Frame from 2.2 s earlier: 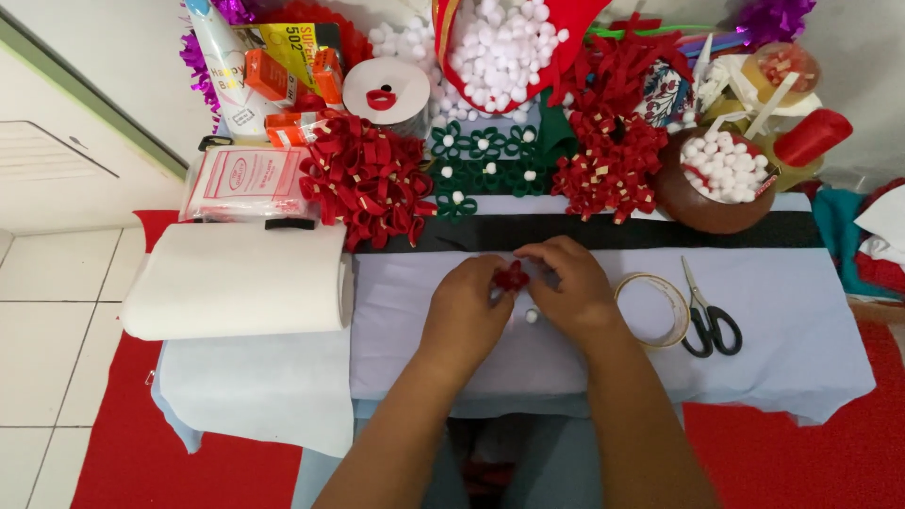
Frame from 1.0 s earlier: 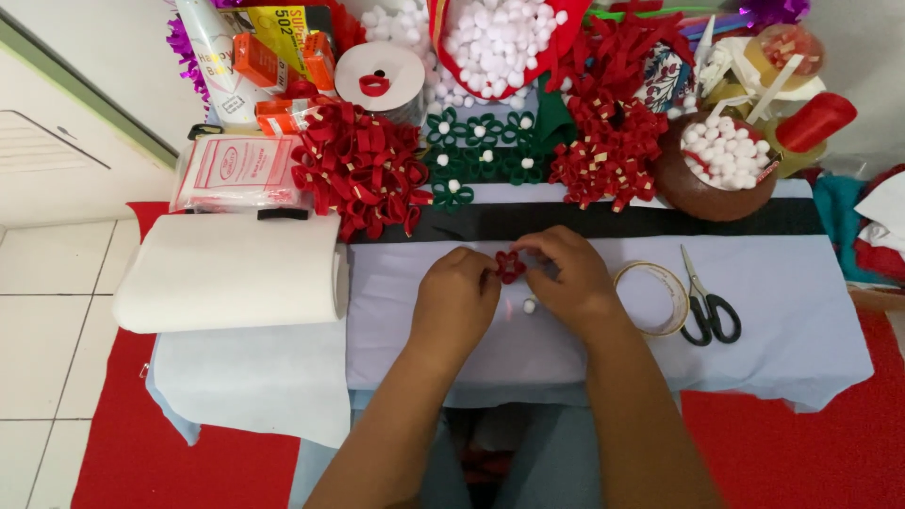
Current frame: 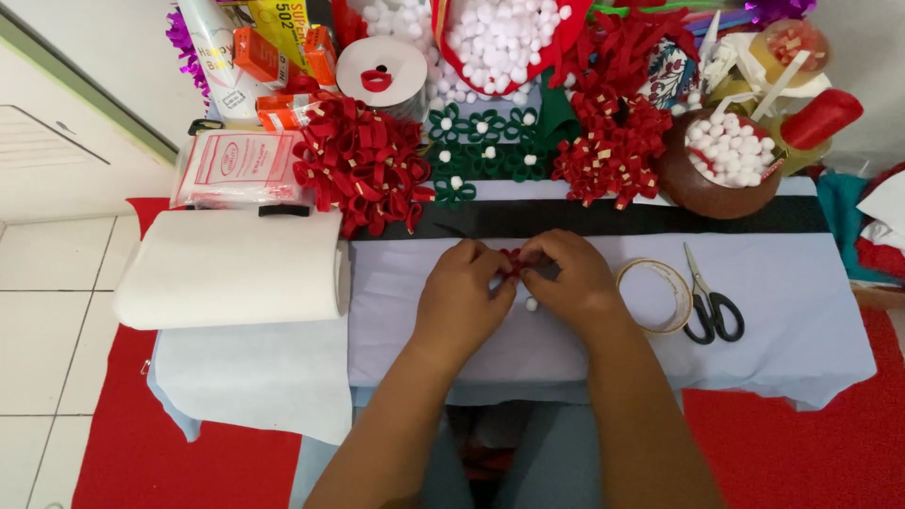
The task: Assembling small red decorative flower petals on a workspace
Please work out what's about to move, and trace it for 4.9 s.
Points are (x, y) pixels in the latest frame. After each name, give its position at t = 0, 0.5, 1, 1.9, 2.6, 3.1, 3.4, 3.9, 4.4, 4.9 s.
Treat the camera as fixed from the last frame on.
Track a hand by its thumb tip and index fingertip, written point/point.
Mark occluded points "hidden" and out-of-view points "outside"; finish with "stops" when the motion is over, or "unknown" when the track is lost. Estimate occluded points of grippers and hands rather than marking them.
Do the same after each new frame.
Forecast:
right hand: (526, 276)/(524, 262) (527, 271)/(529, 266) (523, 273)/(528, 269) (528, 272)/(530, 272) (523, 275)/(528, 273) (522, 273)/(527, 270) (521, 272)/(524, 266) (507, 287)/(524, 271) (510, 284)/(527, 273) (515, 282)/(527, 272)

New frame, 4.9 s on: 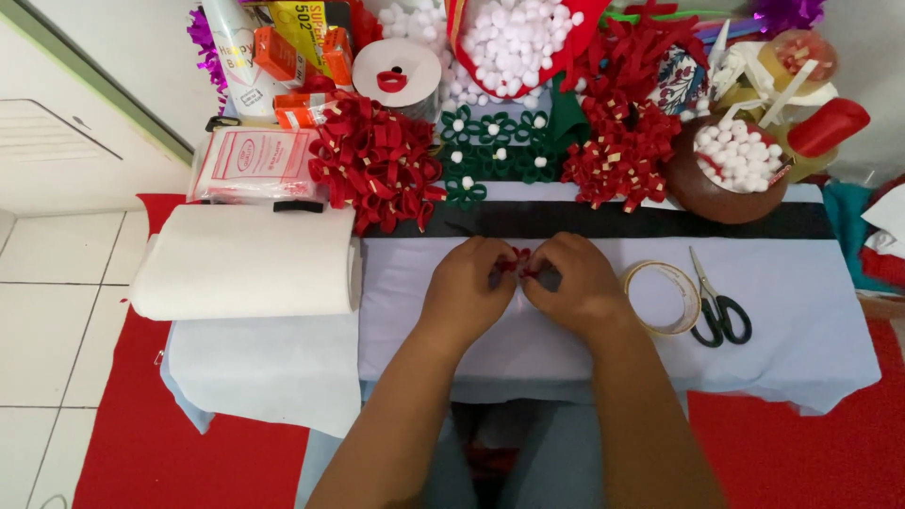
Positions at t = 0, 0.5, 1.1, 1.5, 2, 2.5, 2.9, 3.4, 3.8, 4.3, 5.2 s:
left hand: (509, 275)/(512, 259) (505, 273)/(511, 256) (501, 271)/(509, 254) (506, 275)/(511, 257) (512, 269)/(509, 260) (508, 269)/(509, 260) (508, 268)/(510, 259) (498, 261)/(505, 249) (498, 260)/(504, 249) (491, 259)/(503, 246) (499, 259)/(519, 240)
right hand: (524, 282)/(537, 273) (528, 280)/(535, 274) (529, 283)/(534, 265) (536, 275)/(535, 266) (531, 277)/(534, 265) (536, 271)/(538, 266) (547, 265)/(553, 265) (552, 251)/(550, 212) (553, 260)/(547, 235) (544, 270)/(537, 241) (542, 267)/(530, 232)

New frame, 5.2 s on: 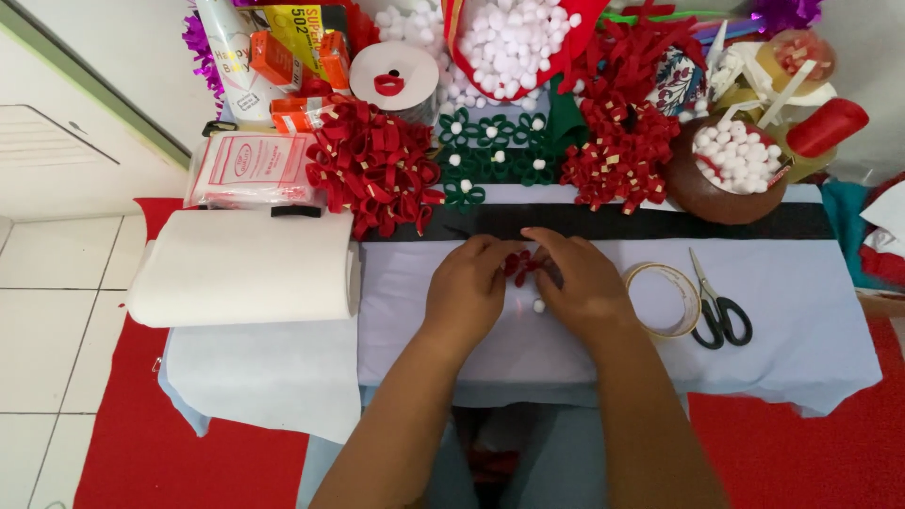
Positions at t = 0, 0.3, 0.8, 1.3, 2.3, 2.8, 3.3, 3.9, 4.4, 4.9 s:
left hand: (497, 263)/(518, 244) (500, 265)/(520, 252) (500, 267)/(521, 259) (502, 268)/(519, 259) (499, 266)/(522, 256) (490, 260)/(509, 241) (497, 259)/(503, 254) (512, 276)/(512, 235) stops
right hand: (541, 271)/(529, 236) (541, 274)/(531, 233) (538, 272)/(528, 232) (520, 292)/(540, 295) (526, 277)/(538, 277) (546, 270)/(545, 249) (537, 267)/(539, 261) (557, 267)/(539, 232) (549, 259)/(528, 231) (543, 259)/(528, 231)

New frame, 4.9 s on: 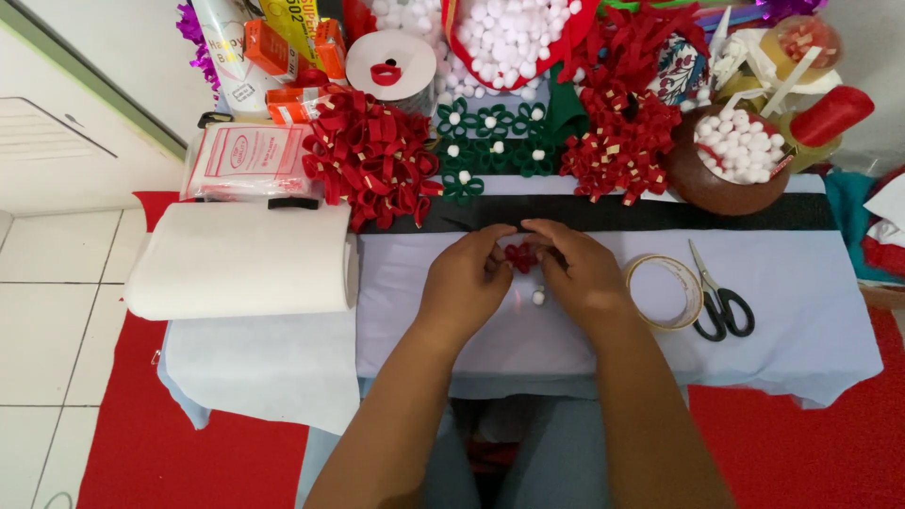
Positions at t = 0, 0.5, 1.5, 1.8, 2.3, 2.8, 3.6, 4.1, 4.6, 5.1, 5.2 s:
small white pom-pom: (539, 297) (539, 297) (545, 291) (546, 287) (548, 282) (548, 267) (543, 264) (538, 248) stops
left hand: (506, 266)/(512, 232) (498, 260)/(509, 230) (493, 254)/(505, 234) (493, 254)/(505, 235) (492, 253)/(506, 237) (520, 262)/(533, 249) (531, 265)/(537, 257) (521, 252)/(530, 241) (522, 253)/(532, 243) stops
right hand: (542, 252)/(527, 224) (550, 250)/(537, 222) (537, 297)/(549, 283) (553, 283)/(555, 276) (551, 281)/(553, 273) (557, 268)/(560, 252) (553, 257)/(559, 248) (543, 255)/(554, 238) stops

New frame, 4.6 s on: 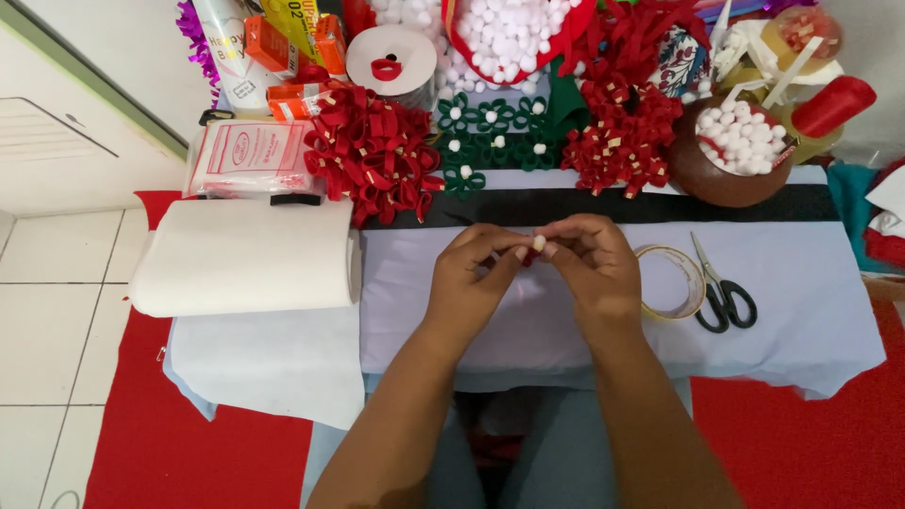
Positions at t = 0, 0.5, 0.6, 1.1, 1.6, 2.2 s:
left hand: (523, 247)/(533, 237) (528, 248)/(530, 239) (528, 250)/(530, 241) (528, 249)/(531, 242) (502, 246)/(505, 236) (514, 254)/(525, 240)

